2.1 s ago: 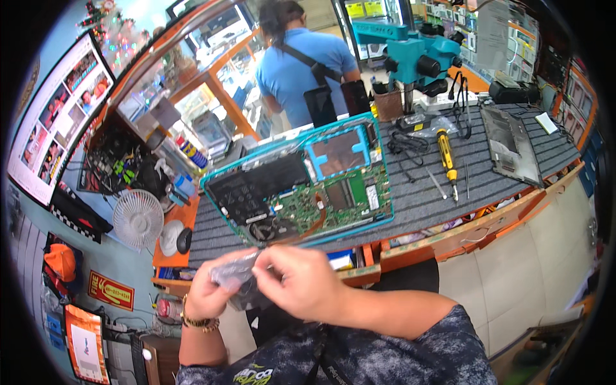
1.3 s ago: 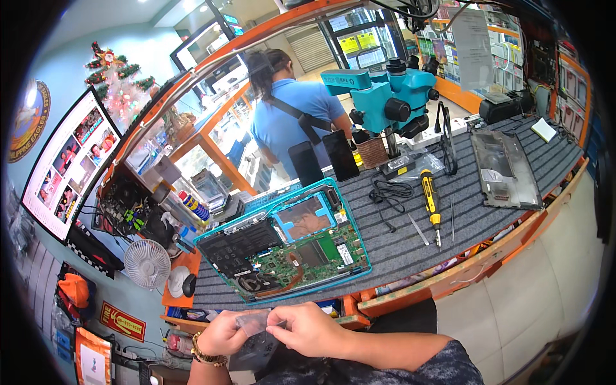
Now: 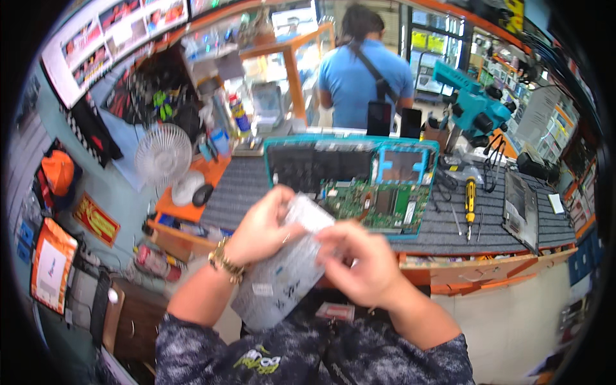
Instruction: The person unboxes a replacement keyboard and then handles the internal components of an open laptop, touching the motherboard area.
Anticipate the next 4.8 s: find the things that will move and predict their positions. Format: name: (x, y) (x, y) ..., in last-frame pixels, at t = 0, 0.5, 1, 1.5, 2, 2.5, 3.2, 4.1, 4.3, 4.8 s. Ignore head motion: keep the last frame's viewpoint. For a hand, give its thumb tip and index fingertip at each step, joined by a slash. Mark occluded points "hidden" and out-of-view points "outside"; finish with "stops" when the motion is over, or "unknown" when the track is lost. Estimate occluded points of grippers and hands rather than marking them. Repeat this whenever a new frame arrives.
silver replacement laptop keyboard: (284, 268) (281, 270) (285, 272) (299, 271) (318, 273) (330, 270) (338, 275) (319, 227) (328, 220) (330, 223)
clear plastic bag: (284, 269) (282, 273) (287, 276) (300, 277) (320, 277) (332, 271) (341, 274) (326, 233) (338, 226) (343, 227)
left hand: (307, 230)/(302, 206) (324, 219)/(317, 213) (326, 220)/(326, 214) (320, 241)/(337, 211) (308, 275)/(329, 234) (316, 277)/(331, 256) (320, 294)/(332, 270) (310, 234)/(313, 189) (312, 241)/(311, 185) (308, 250)/(302, 193)
right hand: (327, 259)/(321, 237) (333, 247)/(329, 214) (323, 280)/(303, 255) (336, 281)/(338, 277) (348, 291)/(343, 280) (338, 293)/(340, 291) (338, 300)/(336, 301) (385, 273)/(390, 273) (393, 236)/(396, 238) (421, 219)/(454, 180)

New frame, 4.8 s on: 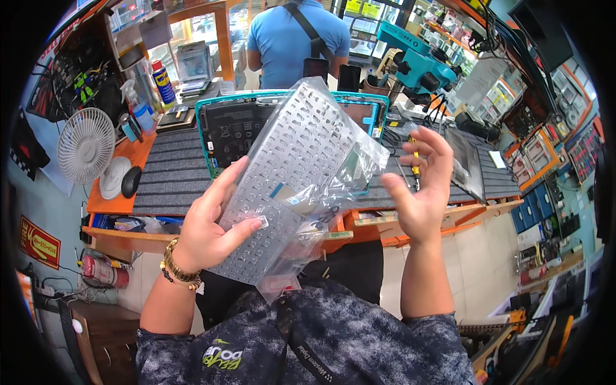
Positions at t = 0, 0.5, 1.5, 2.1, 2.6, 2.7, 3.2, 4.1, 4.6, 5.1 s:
silver replacement laptop keyboard: (281, 188) (294, 198) (297, 177) (304, 191) (324, 186) (329, 189) (335, 192) (317, 185) (335, 192) (335, 191)
clear plastic bag: (296, 191) (308, 197) (315, 176) (319, 190) (337, 181) (342, 182) (345, 187) (330, 175) (349, 176) (347, 176)
left hand: (261, 223)/(244, 158) (259, 235)/(255, 186) (261, 207)/(255, 172) (258, 199)/(266, 179) (284, 210)/(285, 189) (286, 213)/(287, 191) (292, 217)/(292, 195) (269, 195)/(270, 183) (278, 204)/(275, 187) (284, 200)/(279, 186)
right hand: (383, 173)/(415, 132) (385, 154)/(384, 147) (369, 177)/(360, 171) (367, 174)/(372, 182) (381, 170)/(378, 154) (387, 170)/(381, 146) (404, 165)/(386, 141) (405, 182)/(395, 169) (344, 231)/(338, 200) (344, 248)/(327, 207)

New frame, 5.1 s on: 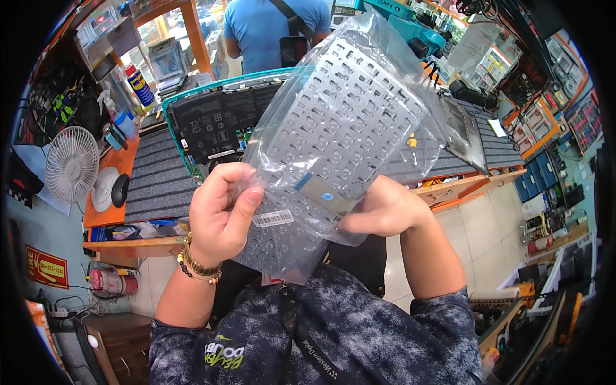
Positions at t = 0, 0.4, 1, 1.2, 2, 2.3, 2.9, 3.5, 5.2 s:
silver replacement laptop keyboard: (316, 176) (314, 171) (311, 170) (313, 170) (467, 208) (387, 183) (348, 173) (179, 152) hidden
clear plastic bag: (327, 159) (326, 154) (317, 160) (303, 151) (297, 139) (345, 195) (396, 197) (481, 133) (471, 381)
left hand: (258, 193)/(253, 177) (255, 191)/(251, 175) (258, 180)/(254, 163) (241, 166)/(245, 166) (283, 180)/(297, 150) (353, 240)/(358, 214) (308, 195)/(319, 205) (142, 183)/(174, 150) (161, 151)/(165, 133)
right hand: (333, 238)/(312, 193) (335, 262)/(313, 221) (383, 122)/(359, 112) (382, 125)/(362, 119) (516, 158)/(504, 137) (470, 131)/(452, 113) (408, 178)/(405, 175) (530, 145)/(523, 136) outside

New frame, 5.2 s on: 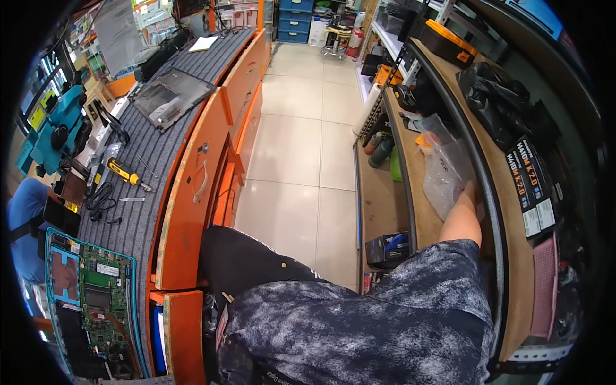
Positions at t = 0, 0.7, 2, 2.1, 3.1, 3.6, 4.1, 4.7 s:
silver replacement laptop keyboard: hidden outside (114, 380) (115, 376) (128, 329) (131, 345) (137, 345) (146, 348)
right hand: (472, 187)/(467, 187) (430, 169)/(429, 175) (214, 198)/(220, 190) (178, 255)/(176, 247) (150, 314)/(122, 302) (145, 330)/(118, 327) (122, 324)/(104, 305) (128, 329)/(114, 314)

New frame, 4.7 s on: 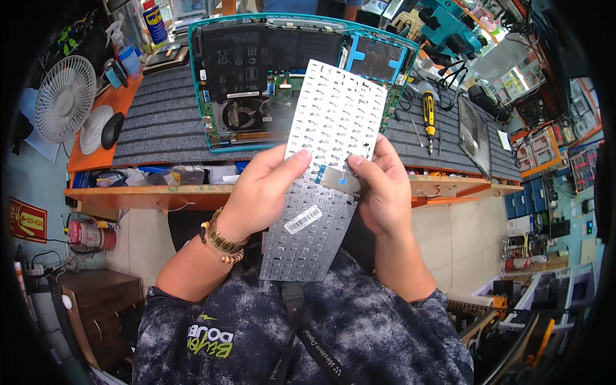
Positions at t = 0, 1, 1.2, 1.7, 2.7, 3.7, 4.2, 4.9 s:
left hand: (305, 154)/(325, 151) (306, 159)/(327, 155) (306, 161)/(328, 158) (304, 161)/(326, 161) (310, 164)/(332, 161) (306, 163)/(326, 163) (312, 163)/(335, 163) (338, 135)/(352, 144)
right hand: (354, 155)/(353, 129) (350, 169)/(345, 153) (352, 173)/(347, 157) (351, 171)/(346, 159) (355, 169)/(347, 157) (341, 192)/(336, 177) (334, 198)/(338, 175) (362, 181)/(354, 167)

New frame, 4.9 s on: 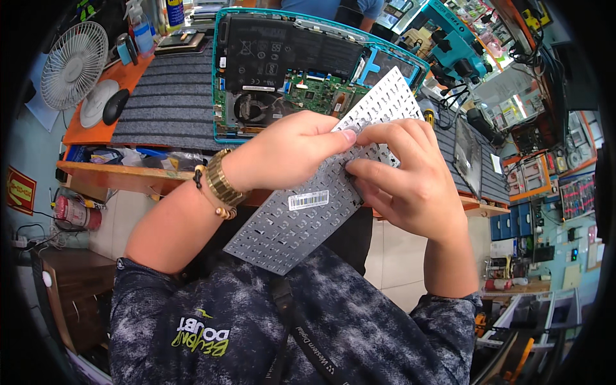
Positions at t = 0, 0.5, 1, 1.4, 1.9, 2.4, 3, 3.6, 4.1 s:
silver replacement laptop keyboard: (339, 175) (334, 185) (326, 194) (321, 203) (315, 204) (317, 208) (318, 210) (316, 203) (310, 201)
left hand: (349, 139)/(359, 150) (359, 142)/(359, 162) (355, 153)/(356, 170) (354, 164)/(354, 182) (348, 162)/(351, 177) (350, 168)/(354, 183) (350, 169)/(357, 180) (340, 177)/(352, 177) (329, 187)/(348, 146)
right hand: (367, 185)/(362, 171) (366, 196)/(366, 187) (366, 208)/(364, 199) (371, 217)/(359, 207) (363, 219)/(352, 210) (363, 223)/(354, 215) (366, 224)/(358, 218) (364, 214)/(356, 208) (362, 209)/(360, 181)

